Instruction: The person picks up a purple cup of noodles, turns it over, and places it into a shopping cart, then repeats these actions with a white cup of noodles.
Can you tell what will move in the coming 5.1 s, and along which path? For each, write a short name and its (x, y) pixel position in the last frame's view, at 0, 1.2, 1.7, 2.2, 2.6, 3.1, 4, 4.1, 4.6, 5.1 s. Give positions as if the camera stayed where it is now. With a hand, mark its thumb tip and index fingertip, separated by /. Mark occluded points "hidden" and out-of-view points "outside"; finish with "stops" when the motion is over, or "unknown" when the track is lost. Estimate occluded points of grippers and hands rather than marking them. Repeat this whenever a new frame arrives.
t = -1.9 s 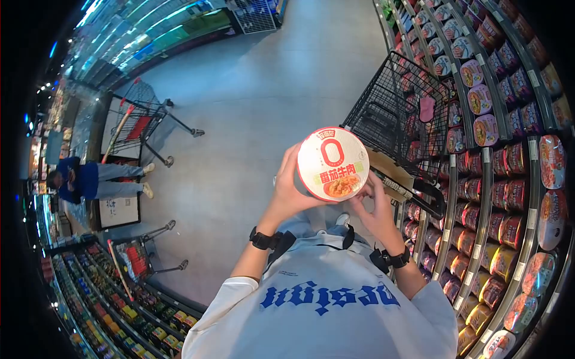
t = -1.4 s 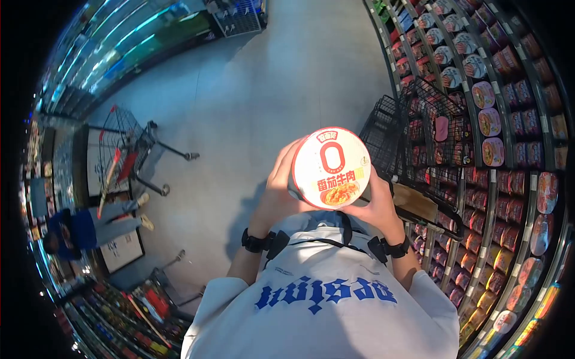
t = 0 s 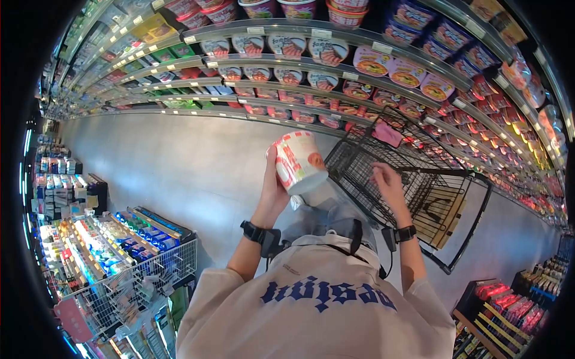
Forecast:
white and red noodle cup: (299, 162) (322, 127) (331, 127) (325, 113) (319, 116) (320, 118) (331, 111) (339, 106) (337, 96) (311, 126)
pink cloth with black trim: (387, 134) (382, 134) (360, 131) (341, 147) (336, 146) (338, 148) (348, 146) (349, 143) (353, 130) (346, 142)
left hand: (271, 147)/(292, 144) (292, 120)/(308, 128) (315, 104)/(332, 118) (328, 96)/(302, 97) (322, 99)/(295, 104) (324, 100)/(305, 105) (342, 111)/(310, 91) (348, 116)/(316, 81) (328, 124)/(303, 84) (307, 146)/(297, 119)
right hand: (376, 170)/(373, 166) (384, 127)/(387, 129) (373, 128)/(367, 123) (350, 116)/(337, 116) (341, 116)/(331, 116) (342, 117)/(332, 117) (359, 115)/(345, 113) (369, 107)/(350, 105) (363, 110)/(342, 107) (363, 127)/(337, 127)

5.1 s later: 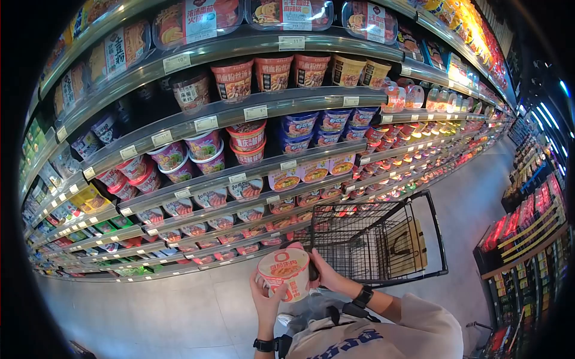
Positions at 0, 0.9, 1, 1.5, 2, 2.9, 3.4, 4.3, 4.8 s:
white and red noodle cup: (285, 274) (364, 267) (376, 277) (399, 263) (409, 254) (371, 258) (384, 237) stops
pink cloth with black trim: (308, 263) (409, 251) (418, 252) (440, 269) (427, 274) (438, 298) (473, 291) (492, 245) (488, 214)
left hand: (287, 285)/(263, 268) (397, 280)/(376, 254) (412, 282)/(400, 253) (426, 260)/(409, 244) (439, 269)/(417, 232) (394, 254)/(379, 246) (464, 277)/(461, 276) (493, 242)/(489, 242) (484, 200)/(483, 205)
right hand: (315, 248)/(295, 256) (415, 261)/(408, 249) (423, 268)/(419, 253) (447, 247)/(431, 243) (440, 243)/(423, 241) (446, 295)/(442, 292) (476, 293)/(473, 291) (496, 243)/(494, 240) (491, 214)/(489, 216)

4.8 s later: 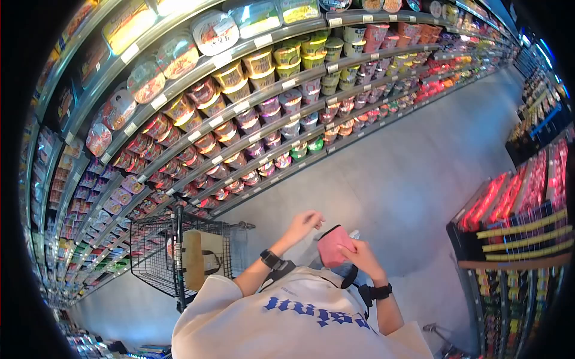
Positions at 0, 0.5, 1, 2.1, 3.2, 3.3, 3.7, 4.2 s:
white and red noodle cup: hidden hidden (314, 83) (335, 86) (312, 206) (299, 226) (239, 236) (210, 303)
pink cloth with black trim: (335, 246) (408, 167) (402, 114) (354, 75) (291, 179) (292, 189) (220, 236) (192, 284)
left hand: (320, 215)/(322, 222) (321, 113)/(324, 121) (312, 81)/(304, 85) (336, 88)/(324, 92) (339, 187)/(293, 235) (321, 205)/(284, 255) (260, 219)/(219, 260) (204, 302)/(220, 311)
right hand: (339, 250)/(345, 248) (414, 165)/(411, 171) (406, 110)/(406, 118) (356, 70)/(350, 75) (292, 172)/(287, 188) (293, 183)/(278, 197) (223, 233)/(219, 245) (198, 275)/(188, 285)

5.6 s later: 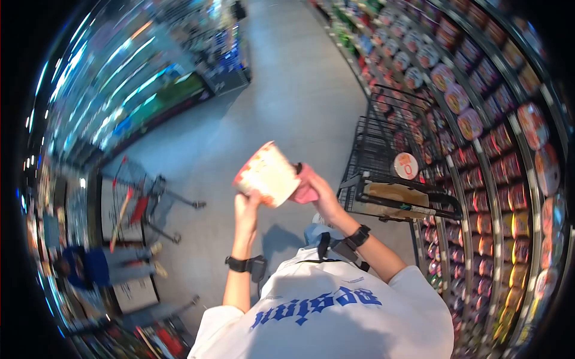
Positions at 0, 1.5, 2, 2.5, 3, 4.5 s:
white and red noodle cup: (268, 175) (366, 80) (358, 118) (415, 120) (412, 92) (387, 128)
pink cloth with black trim: (305, 185) hidden hidden (399, 108) (426, 96) (335, 201)
left hand: (254, 189)/(252, 179) (340, 87)/(374, 69) (344, 105)/(378, 112) (406, 121)/(424, 111) (397, 99)/(432, 92) (386, 139)/(384, 139)
right hand: (309, 177)/(297, 172) (382, 115)/(380, 111) (357, 156)/(363, 148) (389, 112)/(412, 107) (423, 100)/(439, 94) (332, 212)/(335, 214)

